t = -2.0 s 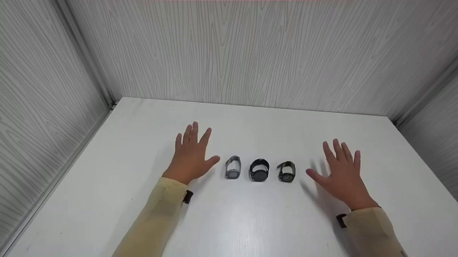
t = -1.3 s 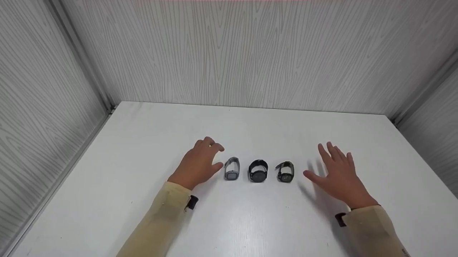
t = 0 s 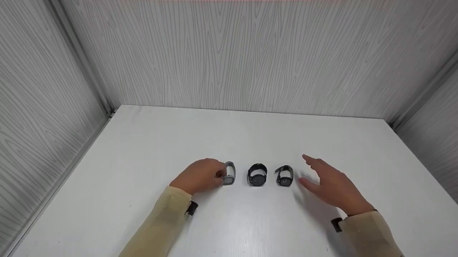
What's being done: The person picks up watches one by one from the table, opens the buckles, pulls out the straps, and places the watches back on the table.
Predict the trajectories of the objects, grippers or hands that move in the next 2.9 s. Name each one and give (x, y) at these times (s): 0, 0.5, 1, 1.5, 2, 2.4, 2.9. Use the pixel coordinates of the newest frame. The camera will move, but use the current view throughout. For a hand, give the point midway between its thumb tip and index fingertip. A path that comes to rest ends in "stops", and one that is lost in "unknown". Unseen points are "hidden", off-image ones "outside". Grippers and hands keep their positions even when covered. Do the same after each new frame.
gray wristwatch: (229, 175) (228, 173) (227, 171) (227, 171) (227, 172) (236, 155) (268, 152)
left hand: (219, 177) (218, 176) (218, 175) (217, 175) (218, 175) (229, 160) (257, 160)
right hand: (298, 165) (298, 165) (297, 168) (295, 172) (296, 174) (294, 175) (297, 163)

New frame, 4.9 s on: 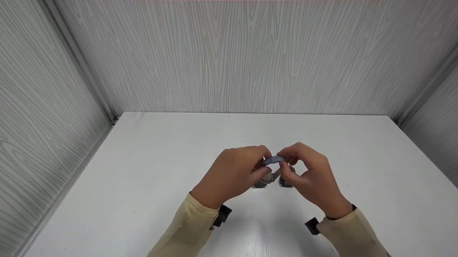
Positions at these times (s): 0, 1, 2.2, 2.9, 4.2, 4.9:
gray wristwatch: (271, 171) (268, 178) (267, 180) (270, 180) (270, 180) (273, 174)
right hand: (277, 156) (272, 162) (269, 165) (272, 166) (272, 164) (273, 155)

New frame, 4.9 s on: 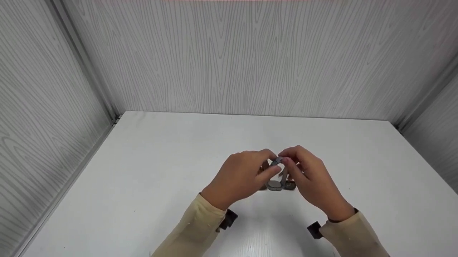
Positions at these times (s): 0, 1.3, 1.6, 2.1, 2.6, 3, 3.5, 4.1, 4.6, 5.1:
gray wristwatch: (276, 176) (275, 175) (275, 172) (276, 172) (281, 172) (277, 174) (274, 175) (270, 185) stops
left hand: (274, 163) (263, 170) (265, 166) (267, 169) (268, 175) (268, 164) (264, 161) (266, 168) (272, 171) (272, 170)
right hand: (277, 157) (277, 158) (280, 157) (279, 156) (282, 154) (279, 156) (276, 159) (277, 171) stops

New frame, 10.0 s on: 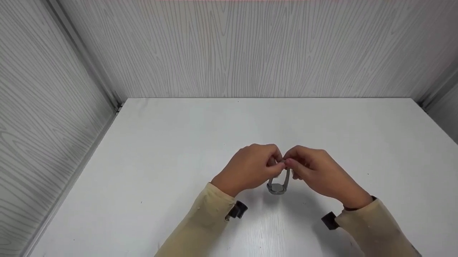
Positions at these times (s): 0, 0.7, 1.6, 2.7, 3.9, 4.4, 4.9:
gray wristwatch: (278, 181) (281, 179) (281, 183) (278, 179) (281, 170) (282, 174) (282, 178)
left hand: (278, 162) (282, 161) (281, 163) (278, 161) (282, 154) (284, 157) (282, 159)
right hand: (281, 161) (283, 159) (284, 161) (281, 160) (286, 150) (283, 153) (283, 153)

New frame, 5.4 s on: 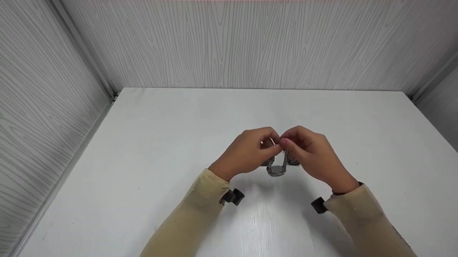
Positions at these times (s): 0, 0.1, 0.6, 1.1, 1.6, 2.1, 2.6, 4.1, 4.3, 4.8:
left hand: (279, 144) (279, 144) (279, 145) (279, 148) (279, 144) (279, 147) (281, 145) (278, 145) (277, 147) (276, 155)

